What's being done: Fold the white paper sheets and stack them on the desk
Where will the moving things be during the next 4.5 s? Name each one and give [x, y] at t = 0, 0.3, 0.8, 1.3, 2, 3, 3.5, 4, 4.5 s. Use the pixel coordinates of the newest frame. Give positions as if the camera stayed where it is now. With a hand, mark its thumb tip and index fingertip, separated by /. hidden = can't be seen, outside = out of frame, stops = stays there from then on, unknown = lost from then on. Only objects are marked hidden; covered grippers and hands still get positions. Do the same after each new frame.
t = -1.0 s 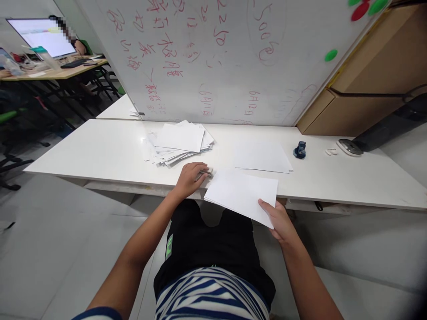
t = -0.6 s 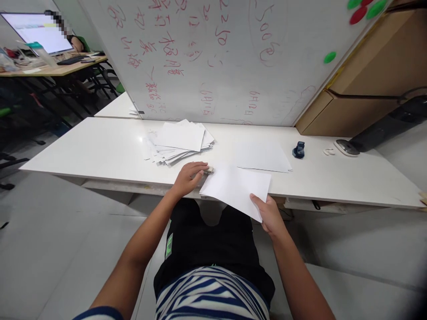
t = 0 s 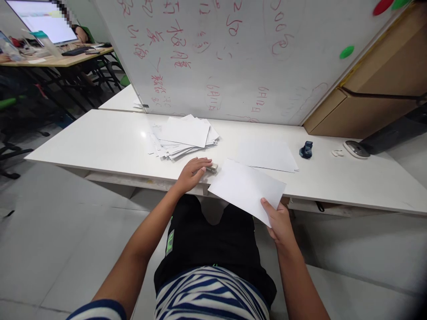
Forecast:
beige stapler: [207, 168] [206, 167] [206, 166] [207, 164] [205, 168] [206, 172] [191, 171] [190, 169] [203, 163]
thin set of white paper sheets: [246, 188] [239, 186] [230, 182] [229, 180] [229, 182] [259, 187] [255, 120] [190, 133] hidden
left hand: [206, 168]/[213, 165] [205, 168]/[213, 165] [205, 168]/[213, 165] [205, 167]/[214, 164] [203, 165]/[214, 166] [198, 161]/[210, 167] [200, 164]/[209, 168] [202, 166]/[210, 166] [206, 167]/[211, 164]
right hand: [262, 197]/[262, 194] [253, 194]/[253, 191] [240, 187]/[239, 184] [239, 186]/[239, 182] [240, 187]/[240, 183] [276, 200]/[269, 204] [258, 143]/[262, 146] [203, 132]/[212, 128] [256, 165]/[265, 151]

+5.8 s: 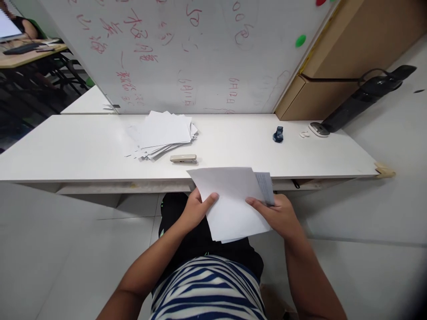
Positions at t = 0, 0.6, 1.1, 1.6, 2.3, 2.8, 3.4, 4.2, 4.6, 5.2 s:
set of white and pale blue sheets: [234, 202] [225, 193] [221, 191] [219, 191] [249, 182] [322, 168] [249, 152] [238, 135] [229, 146] [232, 147]
single white paper sheet: hidden hidden hidden [205, 184] [207, 177] [247, 137] hidden hidden hidden hidden
left hand: [215, 194]/[213, 187] [201, 189]/[205, 189] [197, 186]/[195, 180] [195, 185]/[196, 183] [193, 176]/[196, 182] [234, 134]/[236, 138] [233, 148]/[232, 144] [220, 141]/[216, 139] [216, 139]/[214, 137] [223, 152]/[223, 151]
right hand: [248, 200]/[250, 205] [247, 192]/[242, 189] [244, 190]/[242, 188] [241, 188]/[237, 186] [261, 183]/[261, 181] [329, 186]/[329, 184] [267, 162]/[262, 160] [246, 145]/[245, 143] [238, 148]/[243, 145] [233, 157]/[235, 152]

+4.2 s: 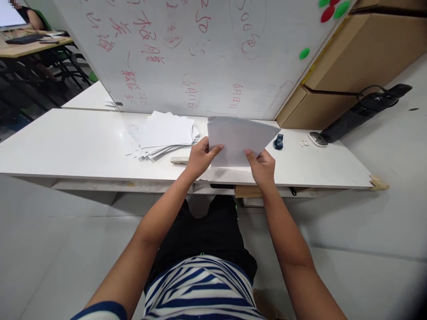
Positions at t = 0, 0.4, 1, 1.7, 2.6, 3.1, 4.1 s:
set of white and pale blue sheets: [240, 142] [231, 152] [233, 153] [252, 177] [226, 183] [224, 179] [211, 176]
left hand: [222, 147]/[219, 144] [219, 145]/[216, 142] [225, 158]/[225, 157] [217, 175]/[214, 186] [200, 146]/[198, 138] [199, 144]/[198, 139] [197, 144]/[199, 144]
right hand: [247, 152]/[246, 150] [239, 154]/[245, 151] [234, 163]/[236, 158] [257, 197]/[256, 195] [240, 189]/[240, 188] [239, 186]/[239, 185] [224, 180]/[225, 180]

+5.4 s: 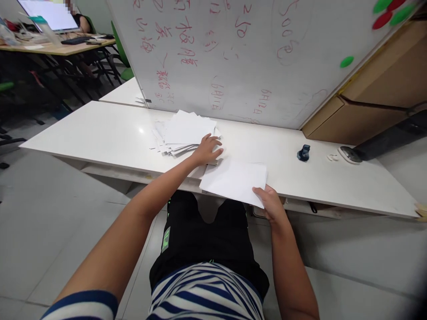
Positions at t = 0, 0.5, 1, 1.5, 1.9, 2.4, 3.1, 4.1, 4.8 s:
set of white and pale blue sheets: [236, 181] [233, 120] [189, 128] stops
single white paper sheet: [257, 150] [258, 158] [259, 165] [260, 171] [248, 168] [249, 173] [245, 172] [228, 169] [231, 170]
left hand: [221, 150]/[221, 147] [223, 155]/[219, 158] [222, 155]/[215, 161] [223, 153]/[214, 160] [222, 153]/[213, 159] [221, 147]/[208, 152] [221, 145]/[207, 153] [221, 147]/[211, 156] [215, 140]/[209, 152]
right hand: [253, 188]/[251, 184] [244, 139]/[245, 138] [224, 139]/[228, 130] [250, 196]/[254, 177] [252, 190]/[244, 181] [251, 192]/[242, 183] [245, 189]/[239, 182] [228, 185]/[222, 177] [234, 191]/[223, 181]

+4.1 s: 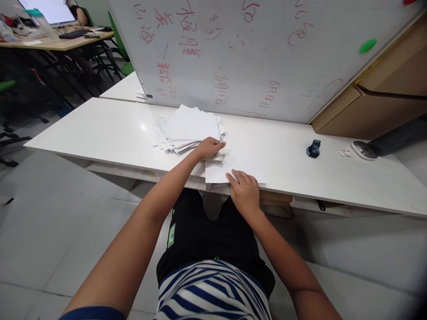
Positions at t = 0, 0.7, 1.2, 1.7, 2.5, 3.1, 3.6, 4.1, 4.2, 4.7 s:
beige stapler: [213, 158] [213, 161] [213, 161] [213, 161] [213, 161] [213, 161] [213, 161] [214, 159] [215, 153] [216, 137]
single white paper sheet: [234, 167] [238, 168] [186, 125] hidden hidden hidden hidden hidden hidden hidden
messy pile of white papers: [190, 130] [190, 130] [190, 130] [184, 134] [254, 132] [273, 134] [274, 134] [275, 131] stops
left hand: [227, 143]/[216, 154] [220, 137]/[214, 149] [156, 131]/[152, 133] [162, 132]/[152, 130] [238, 134]/[231, 118] [258, 137]/[250, 119] [253, 132]/[239, 120] [217, 162]/[216, 152] [218, 157]/[217, 150] [218, 140]/[214, 136]
right hand: [234, 183]/[227, 175] [240, 190]/[229, 180] [194, 135]/[189, 132] [198, 120]/[204, 116] [268, 130]/[278, 125] [283, 129]/[293, 124] [284, 129]/[299, 119] [277, 128]/[285, 112] [263, 135]/[267, 122] [260, 141]/[259, 139]

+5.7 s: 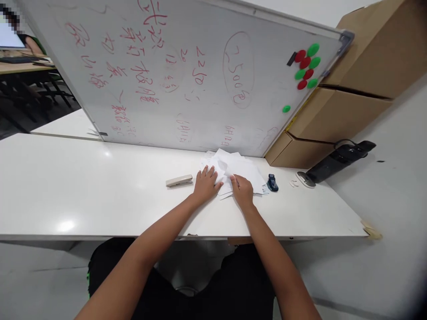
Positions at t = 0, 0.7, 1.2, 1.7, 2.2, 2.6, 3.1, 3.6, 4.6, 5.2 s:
small bundle of white paper sheets: [234, 171] [235, 169] [234, 168] [238, 168] [235, 169] [233, 168] [225, 176] [208, 202] [203, 207] [228, 211]
left hand: [222, 183]/[219, 175] [218, 177]/[216, 166] [225, 186]/[217, 162] [223, 188]/[227, 177] [217, 185]/[218, 183] [216, 182]/[219, 180] [226, 184]/[223, 169] [188, 208]/[186, 202] [186, 214]/[185, 197] [186, 195]/[189, 188]
right hand: [233, 178]/[230, 176] [237, 186]/[229, 174] [242, 183]/[235, 172] [246, 180]/[242, 170] [241, 180]/[239, 169] [239, 181]/[236, 171] [232, 185]/[224, 174] [212, 230]/[220, 209] [226, 211]/[221, 203] [243, 226]/[243, 219]

